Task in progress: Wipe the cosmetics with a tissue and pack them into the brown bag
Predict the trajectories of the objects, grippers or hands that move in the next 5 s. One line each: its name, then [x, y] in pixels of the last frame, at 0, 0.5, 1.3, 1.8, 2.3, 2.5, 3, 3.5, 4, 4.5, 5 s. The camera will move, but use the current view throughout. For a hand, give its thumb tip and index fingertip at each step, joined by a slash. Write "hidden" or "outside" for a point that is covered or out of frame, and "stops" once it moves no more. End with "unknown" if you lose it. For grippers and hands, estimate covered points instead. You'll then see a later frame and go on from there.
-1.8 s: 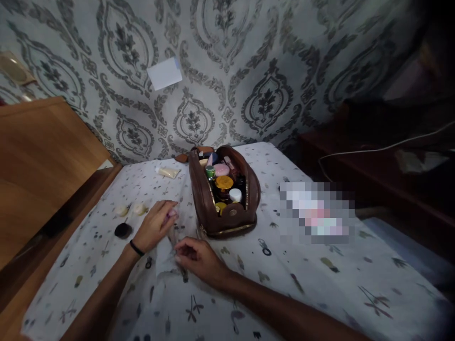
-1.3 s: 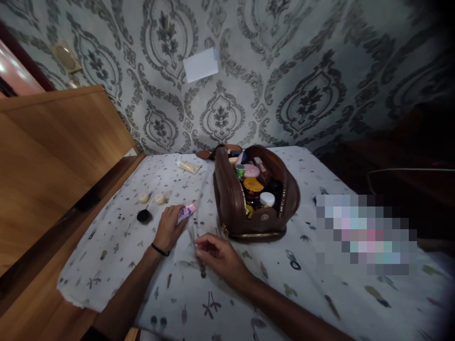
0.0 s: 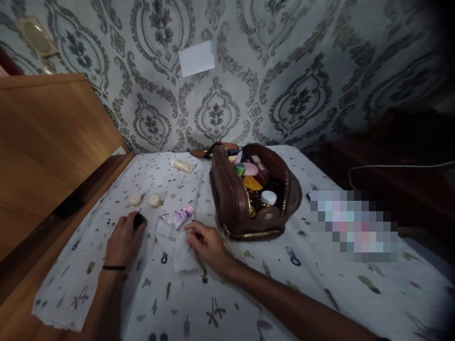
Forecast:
small jar with black lid: [139, 221] [139, 218] [193, 224] [191, 226] [189, 227] [191, 222] [185, 227] [190, 234] [191, 234] hidden hidden
white tissue: [179, 248] [179, 248] [186, 257] [190, 242] [178, 230] [179, 229] [188, 239] [184, 239] [179, 242] [181, 235] [183, 237]
left hand: [142, 222]/[139, 214] [146, 220]/[142, 212] [189, 262]/[187, 247] [186, 237]/[185, 233] [176, 221]/[176, 226] [179, 226]/[178, 225] [190, 237]/[183, 217] [185, 233]/[181, 225] [178, 228]/[183, 225] [187, 236]/[189, 218] [183, 235]/[187, 221]
right hand: [187, 235]/[183, 234] [177, 258]/[173, 249] [185, 237]/[188, 218] [184, 243]/[181, 228] [181, 242]/[189, 221] [185, 236]/[191, 218] [193, 238]/[180, 218] [198, 244]/[184, 211] [193, 245]/[184, 211] [187, 236]/[190, 218] [187, 231]/[188, 223]

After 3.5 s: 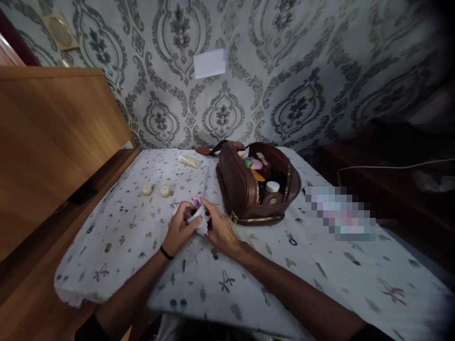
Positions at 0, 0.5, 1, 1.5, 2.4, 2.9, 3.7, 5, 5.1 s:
small jar with black lid: [204, 218] [205, 218] hidden hidden [202, 208] [203, 210] [198, 214] [206, 219] [210, 219]
white tissue: [200, 221] [196, 223] [197, 217] [200, 218] [195, 227] [201, 225] [182, 221] hidden hidden
left hand: [200, 216]/[195, 210] [194, 211]/[198, 209] [202, 219]/[202, 204] [200, 217]/[201, 206] [191, 212]/[193, 213] [198, 213]/[199, 202] [197, 219]/[198, 207] [206, 224]/[208, 208] [210, 224]/[213, 211]
right hand: [209, 228]/[198, 198] [205, 230]/[197, 198] [201, 220]/[202, 205] [203, 214]/[202, 209] [202, 215]/[202, 202] [199, 220]/[202, 206] [196, 223]/[201, 208] [200, 229]/[203, 203] [203, 230]/[205, 204]

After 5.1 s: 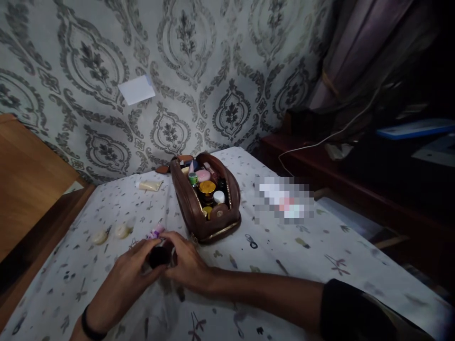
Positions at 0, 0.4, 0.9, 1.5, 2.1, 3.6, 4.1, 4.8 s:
small jar with black lid: [161, 256] [157, 238] [207, 188] [202, 195] [207, 197] hidden hidden hidden
small cream and gold jar: [122, 231] [122, 231] hidden hidden hidden [137, 236] [159, 249] [158, 255]
white tissue: hidden [152, 277] [152, 277] [152, 277] [152, 277] [152, 277] [149, 284] [162, 271]
left hand: [162, 262]/[165, 244] [157, 246]/[158, 231] [208, 191]/[207, 182] [203, 201]/[198, 193] [204, 185]/[197, 188] [137, 239]/[135, 228] [149, 285]/[144, 255] [150, 266]/[151, 271]
right hand: [158, 271]/[155, 239] [169, 284]/[166, 241] [171, 285]/[165, 266] [174, 281]/[166, 270] [174, 281]/[166, 272] [157, 252]/[158, 249] [159, 249]/[161, 242] [147, 281]/[156, 260]

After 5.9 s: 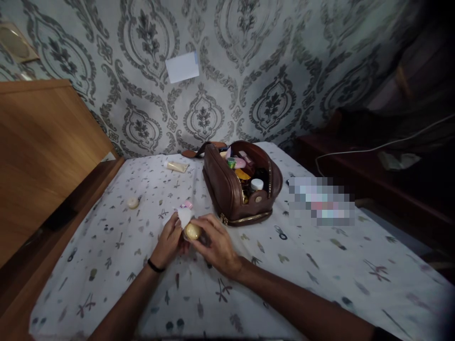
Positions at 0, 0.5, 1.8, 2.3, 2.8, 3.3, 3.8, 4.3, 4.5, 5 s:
small cream and gold jar: [192, 231] [197, 222] [202, 221] [197, 221] [196, 225] [224, 182] [252, 179] [249, 189] stops
white tissue: [185, 218] [181, 224] [192, 241] [186, 233] [185, 235] stops
left hand: [188, 219]/[189, 219] [188, 230]/[184, 221] [188, 243]/[198, 242] [190, 239]/[191, 218] [197, 230]/[197, 218] [221, 185]/[220, 172] [254, 178]/[251, 175] [249, 187]/[246, 185] stops
right hand: [191, 235]/[188, 223] [194, 231]/[199, 208] [196, 226]/[202, 218] [193, 230]/[196, 217] [193, 233]/[194, 220] [200, 250]/[191, 237] [191, 252]/[184, 239] [192, 250]/[186, 242] stops

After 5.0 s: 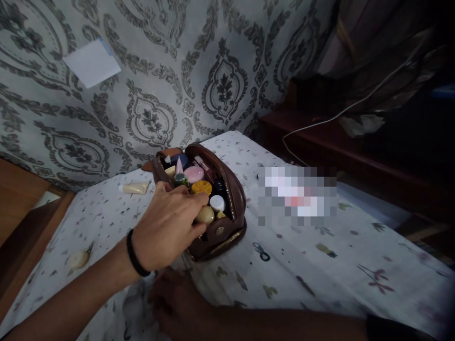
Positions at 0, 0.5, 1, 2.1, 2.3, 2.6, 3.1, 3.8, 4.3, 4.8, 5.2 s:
left hand: [200, 219]/[200, 217] [199, 217]/[200, 214] [202, 208]/[198, 209] [193, 205]/[186, 210] [192, 205]/[183, 210] [189, 205]/[186, 209] [190, 235]/[195, 231] [181, 221]/[182, 218] [182, 217]/[180, 219] [185, 234]/[180, 220] [186, 217]/[183, 207]
right hand: [156, 313]/[146, 309] [156, 313]/[147, 309] [156, 314]/[147, 312] [155, 318]/[145, 312] [155, 317]/[145, 312] [155, 317]/[146, 313] [152, 317]/[144, 313] [157, 317]/[147, 315] [157, 318]/[145, 316] [154, 320]/[145, 320] [154, 320]/[145, 320]

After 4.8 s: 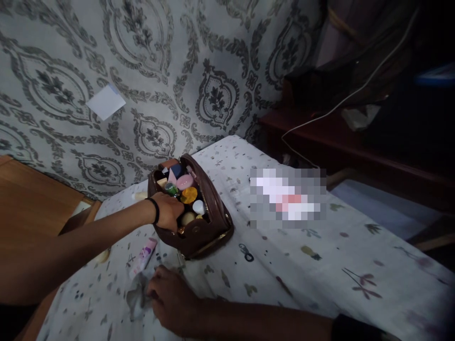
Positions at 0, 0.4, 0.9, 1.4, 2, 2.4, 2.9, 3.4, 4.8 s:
small cream and gold jar: [102, 256] [102, 256] [102, 256] [102, 256] [108, 258] [114, 260] [121, 263] [146, 265] [142, 275]
white tissue: [137, 296] [137, 296] [137, 296] [137, 296] [137, 296] [137, 296] [137, 296] [144, 298] [138, 314]
left hand: [175, 234]/[173, 223] [174, 219]/[175, 211] [174, 218]/[179, 203] [168, 199]/[173, 202] [106, 224]/[108, 215] [104, 251]/[104, 249] [114, 275]/[117, 257] [144, 307]/[147, 289] [142, 289]/[147, 273]
right hand: [152, 306]/[145, 305] [152, 306]/[145, 304] [155, 305]/[146, 304] [154, 304]/[146, 302] [159, 301]/[150, 303] [160, 288]/[146, 283] [129, 282]/[132, 276] [141, 266]/[143, 264] [131, 292]/[135, 272]

